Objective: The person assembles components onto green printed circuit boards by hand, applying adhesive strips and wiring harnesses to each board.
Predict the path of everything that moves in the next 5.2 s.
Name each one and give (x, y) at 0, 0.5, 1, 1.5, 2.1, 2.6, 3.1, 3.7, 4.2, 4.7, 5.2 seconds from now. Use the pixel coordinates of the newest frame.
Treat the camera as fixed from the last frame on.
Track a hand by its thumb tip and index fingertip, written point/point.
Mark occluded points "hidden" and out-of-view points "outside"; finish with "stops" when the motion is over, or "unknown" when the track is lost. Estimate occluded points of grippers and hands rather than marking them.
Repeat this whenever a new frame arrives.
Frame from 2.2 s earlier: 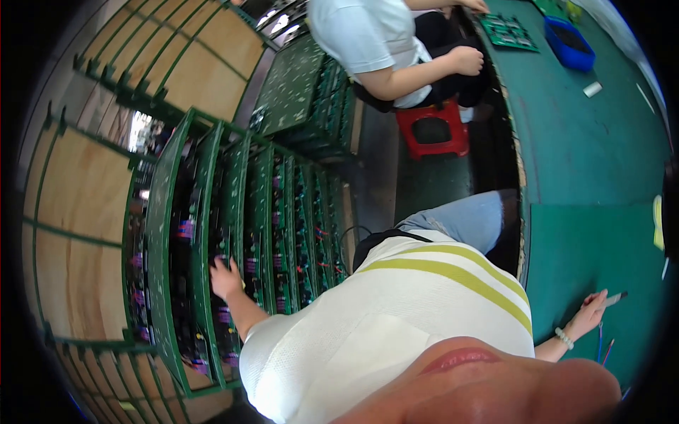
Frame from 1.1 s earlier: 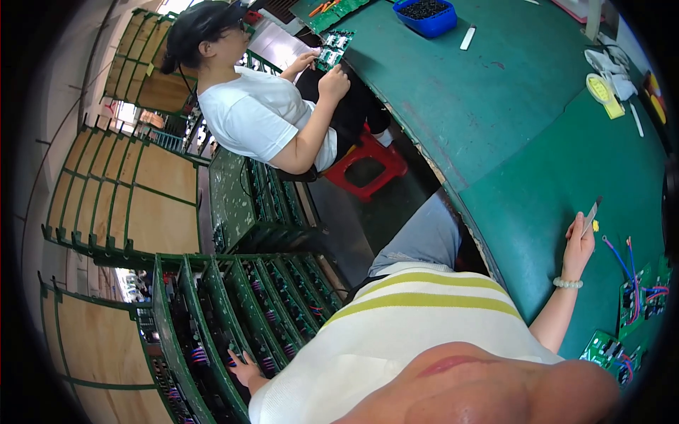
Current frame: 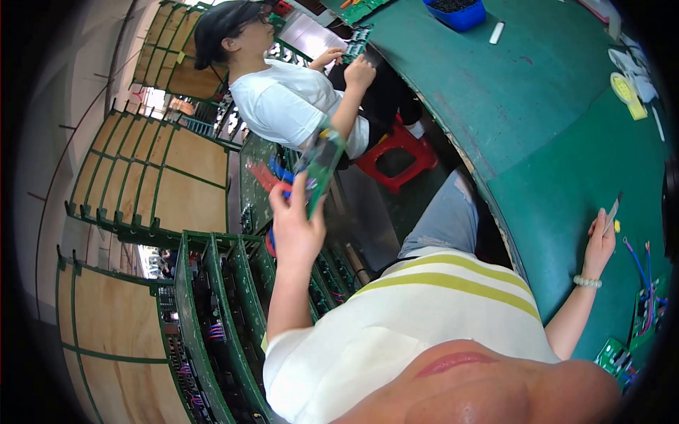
green circuit board with long red wires: (320, 167) (576, 151) (582, 157) (578, 186) (578, 183) (580, 184) (582, 185) (578, 188) stops
green circuit board with short wires: hidden (509, 97) (531, 100) (540, 106) stops
flat metal blade tool: (611, 215) (641, 231) (638, 225) (638, 225) (638, 231) (632, 215) hidden hidden (607, 267) (614, 283) hidden
left hand: (321, 203)/(305, 176) (540, 150)/(574, 152) (565, 169)/(583, 153) (570, 197)/(580, 180) (567, 187)/(579, 156) (563, 184)/(575, 150) (578, 182)/(580, 149) (572, 175)/(569, 164) (572, 178)/(568, 166) stops
right hand: (603, 213)/(595, 227) (632, 224)/(622, 232) (628, 219)/(617, 227) (629, 220)/(618, 229) (630, 223)/(632, 212) (629, 222)/(629, 211) (605, 213)/(608, 219) (604, 219)/(611, 220) (604, 216)/(610, 208) (616, 232)/(620, 226) (605, 227)/(608, 232)

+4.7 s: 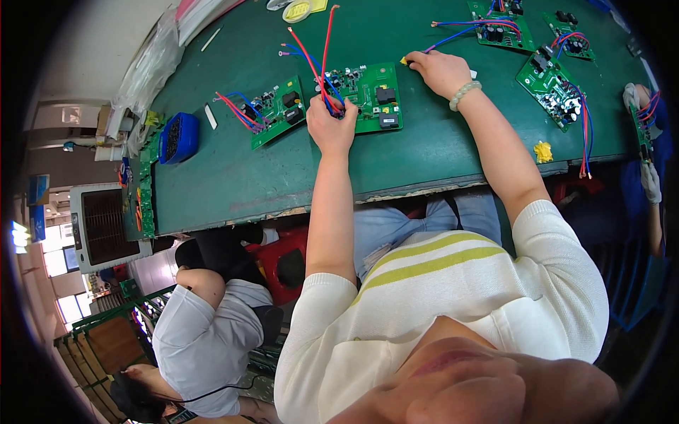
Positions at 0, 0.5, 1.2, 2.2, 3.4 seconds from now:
right hand: (413, 64)/(411, 57) (402, 76)/(410, 74) (416, 69)/(410, 63) (398, 86)/(411, 86) (407, 62)/(428, 64)

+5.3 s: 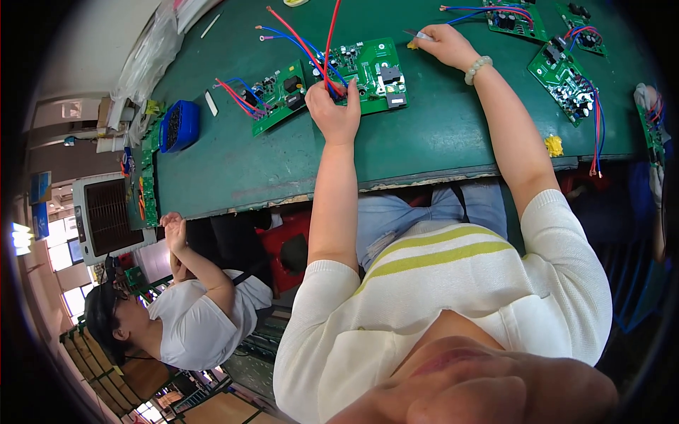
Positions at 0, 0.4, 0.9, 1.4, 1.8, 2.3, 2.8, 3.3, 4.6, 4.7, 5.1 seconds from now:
green circuit board with long red wires: (364, 77) (364, 77) (361, 78) (351, 73) (351, 75) (350, 76) (352, 75) (350, 77) (352, 76) stops
flat metal blade tool: (420, 36) (419, 34) (414, 35) (396, 68) (456, 70) (459, 69) (463, 70) (460, 65) (460, 61) (461, 55) (409, 70)
right hand: (417, 41)/(419, 42) (413, 41)/(417, 42) (412, 42)/(415, 31) (401, 68)/(405, 64) (397, 78)/(408, 77) (398, 77)/(409, 77) (396, 78)/(411, 76) (397, 78)/(410, 74) (395, 79)/(411, 74) (395, 78)/(412, 74) (398, 83)/(416, 72)

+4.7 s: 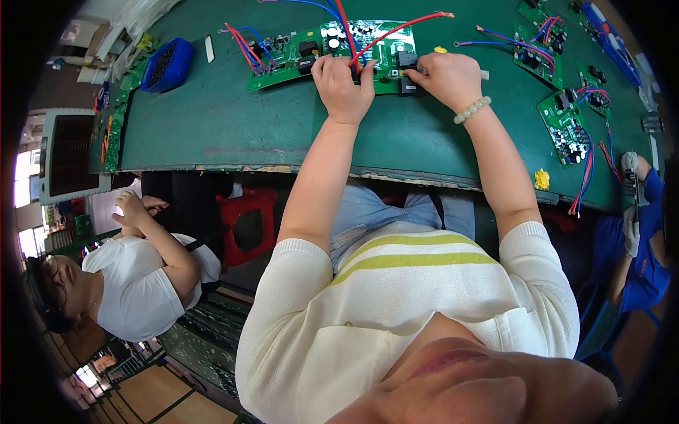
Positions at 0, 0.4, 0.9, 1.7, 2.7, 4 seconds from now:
flat metal blade tool: (483, 74) (429, 72) (479, 84) (484, 75) (499, 83) (454, 47)
left hand: (374, 64)/(355, 64) (375, 65)/(358, 66) (374, 66)/(356, 67) (378, 65)/(359, 66) (372, 65)/(352, 57) (356, 216)/(359, 202)
right hand: (413, 74)/(430, 76) (414, 80)/(433, 76) (415, 81)/(428, 82) (416, 78)/(434, 80) (440, 52)/(461, 64) (446, 51)/(460, 55)

